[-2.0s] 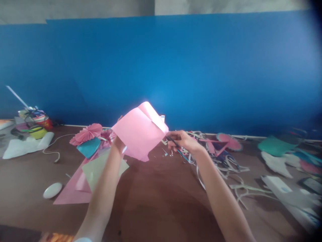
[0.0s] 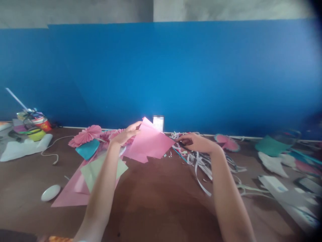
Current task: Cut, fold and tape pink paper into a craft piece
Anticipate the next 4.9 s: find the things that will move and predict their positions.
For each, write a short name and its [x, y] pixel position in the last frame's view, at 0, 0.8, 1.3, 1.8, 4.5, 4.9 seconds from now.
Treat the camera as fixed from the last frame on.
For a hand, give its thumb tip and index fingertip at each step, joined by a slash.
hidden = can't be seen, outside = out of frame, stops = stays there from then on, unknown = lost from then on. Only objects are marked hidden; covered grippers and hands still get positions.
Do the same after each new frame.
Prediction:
pink paper sheet: hidden [149, 144] [151, 144] [147, 145] [152, 151] [152, 153]
black-handled scissors: [179, 141] [179, 142] [178, 143] [174, 143] [171, 140] [171, 140]
right hand: [185, 148]/[176, 143] [186, 148]/[176, 143] [184, 150]/[174, 145] [179, 152]/[172, 146] [177, 146]/[171, 142] [177, 147]/[171, 143]

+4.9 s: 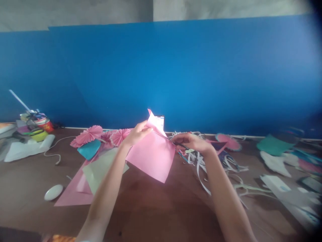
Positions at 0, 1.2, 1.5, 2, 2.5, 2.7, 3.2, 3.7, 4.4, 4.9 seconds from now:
pink paper sheet: [152, 153] [152, 149] [152, 149] [153, 148] [152, 148] [152, 148] [149, 147] [149, 147] [148, 149] [147, 149]
right hand: [177, 146]/[171, 143] [178, 144]/[171, 141] [179, 144]/[173, 142] [179, 145]/[173, 142] [177, 145]/[171, 143] [176, 146]/[170, 144] [173, 146]/[168, 145] [171, 145]/[166, 143] [170, 144]/[165, 143] [169, 144]/[164, 143]

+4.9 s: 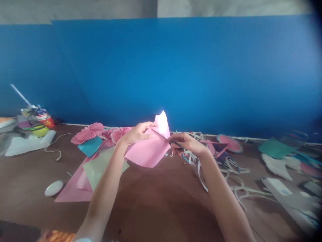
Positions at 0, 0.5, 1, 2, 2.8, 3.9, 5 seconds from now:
pink paper sheet: [148, 149] [148, 150] [152, 152] [154, 158] [154, 156] [150, 161] [134, 163]
black-handled scissors: [168, 141] [168, 140] [169, 140] [168, 142] [169, 141] [176, 141] [173, 150]
left hand: [155, 136]/[158, 126] [155, 136]/[157, 125] [154, 133]/[158, 127] [159, 140]/[163, 130] [157, 137]/[161, 127] [153, 140]/[158, 130] [137, 143]/[139, 142]
right hand: [171, 144]/[166, 143] [170, 145]/[166, 143] [172, 146]/[167, 143] [174, 147]/[169, 145] [173, 148]/[167, 143] [180, 146]/[174, 142] [177, 154]/[172, 150]

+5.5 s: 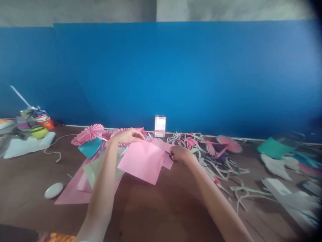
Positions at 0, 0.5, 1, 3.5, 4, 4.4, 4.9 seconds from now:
pink paper sheet: [142, 161] [148, 160] [146, 158] [156, 125] [151, 122] [149, 121] [152, 123]
black-handled scissors: [170, 155] [170, 158] [167, 153] [182, 126] [174, 128] [173, 131] [172, 133]
left hand: [143, 141]/[144, 140] [149, 141]/[149, 139] [147, 143]/[148, 139] [149, 123]/[145, 121] [146, 119]/[143, 118] [145, 119]/[142, 118] [148, 120]/[145, 119]
right hand: [175, 159]/[171, 156] [175, 164]/[171, 155] [172, 156]/[169, 153] [176, 129]/[176, 126] [171, 133]/[171, 129] [169, 134]/[168, 131] [168, 136]/[168, 133]

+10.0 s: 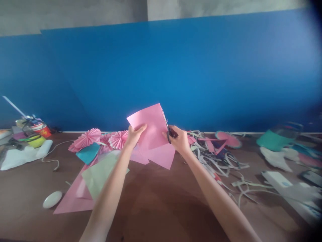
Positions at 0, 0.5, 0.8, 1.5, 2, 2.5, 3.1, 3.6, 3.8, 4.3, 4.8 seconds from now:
pink paper sheet: [149, 127] [151, 128] [151, 128] [151, 128] [151, 128] [150, 128] [151, 129] [153, 131] [154, 130] [155, 132] [156, 133]
left hand: [147, 125]/[144, 124] [148, 126]/[146, 124] [148, 126]/[146, 125] [147, 126]/[146, 124] [148, 126]/[146, 124] [147, 127]/[145, 124] [147, 128]/[145, 125] [150, 128]/[147, 127] [150, 128]/[147, 127] [153, 129]/[151, 128] [154, 130]/[152, 129]

